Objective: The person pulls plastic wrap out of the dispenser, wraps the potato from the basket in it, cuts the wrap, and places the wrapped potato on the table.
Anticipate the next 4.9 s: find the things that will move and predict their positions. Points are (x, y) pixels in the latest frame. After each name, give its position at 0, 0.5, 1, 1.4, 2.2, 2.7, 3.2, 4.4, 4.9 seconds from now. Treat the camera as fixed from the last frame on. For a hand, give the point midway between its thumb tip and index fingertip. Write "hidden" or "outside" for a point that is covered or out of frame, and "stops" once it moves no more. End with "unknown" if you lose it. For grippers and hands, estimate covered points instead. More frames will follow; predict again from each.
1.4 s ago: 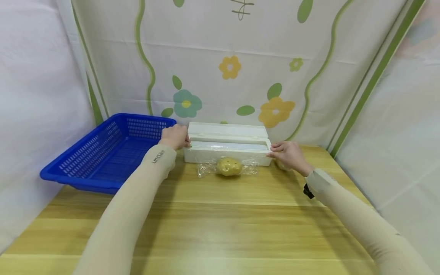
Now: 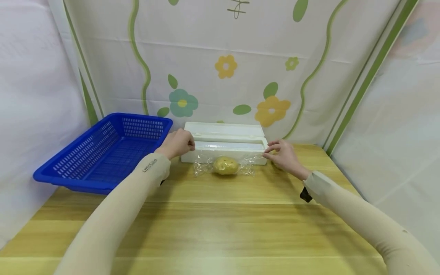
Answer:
yellow potato in clear plastic wrap: (225, 165) (225, 165) (225, 165) (225, 166) (227, 168) (225, 167) (226, 167) (226, 167) (225, 180)
left hand: (192, 150) (195, 153) (192, 154) (193, 158) (194, 174) (198, 173) (200, 174) (219, 167) (223, 176)
right hand: (265, 155) (262, 158) (262, 156) (259, 159) (260, 176) (259, 173) (253, 174) (229, 164) (229, 175)

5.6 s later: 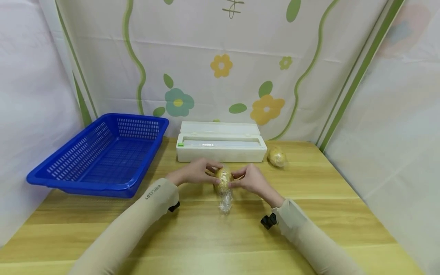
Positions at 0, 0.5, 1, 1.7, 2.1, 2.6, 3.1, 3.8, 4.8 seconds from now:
left hand: (222, 175) (218, 177) (224, 196) (232, 200) (234, 199) (233, 188) (231, 187) (229, 180) (226, 181)
right hand: (228, 182) (230, 182) (242, 189) (245, 191) (243, 192) (235, 188) (235, 179) (230, 177) (227, 181)

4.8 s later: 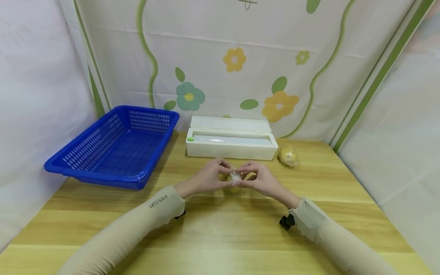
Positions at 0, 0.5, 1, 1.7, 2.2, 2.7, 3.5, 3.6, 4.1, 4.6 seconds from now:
left hand: (235, 179) (232, 176) (233, 181) (233, 184) (226, 172) (234, 174) (225, 187) (224, 187) (222, 191) (226, 191)
right hand: (236, 178) (234, 181) (235, 177) (235, 178) (235, 179) (234, 181) (245, 185) (244, 188) (236, 199) (233, 200)

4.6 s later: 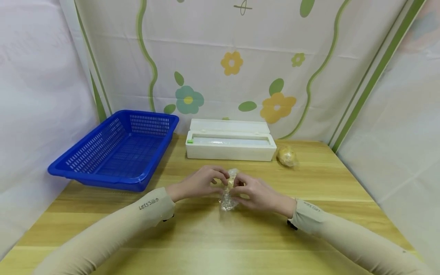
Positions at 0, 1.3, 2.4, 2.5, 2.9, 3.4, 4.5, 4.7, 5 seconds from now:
left hand: (225, 191) (234, 182) (235, 178) (235, 178) (233, 181) (235, 184) (232, 186) stops
right hand: (232, 200) (237, 182) (236, 179) (236, 180) (234, 187) (237, 183) (235, 185) stops

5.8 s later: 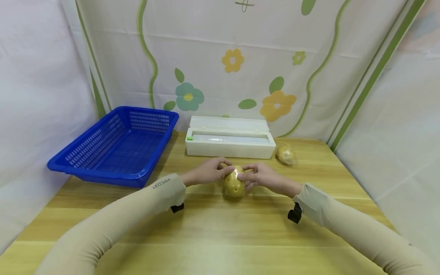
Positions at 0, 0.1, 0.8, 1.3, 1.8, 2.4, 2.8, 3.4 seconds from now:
left hand: (234, 169) (234, 171) (236, 184) (236, 187) (232, 190) (236, 185) (232, 176) unknown
right hand: (239, 174) (239, 175) (238, 183) (237, 183) stops

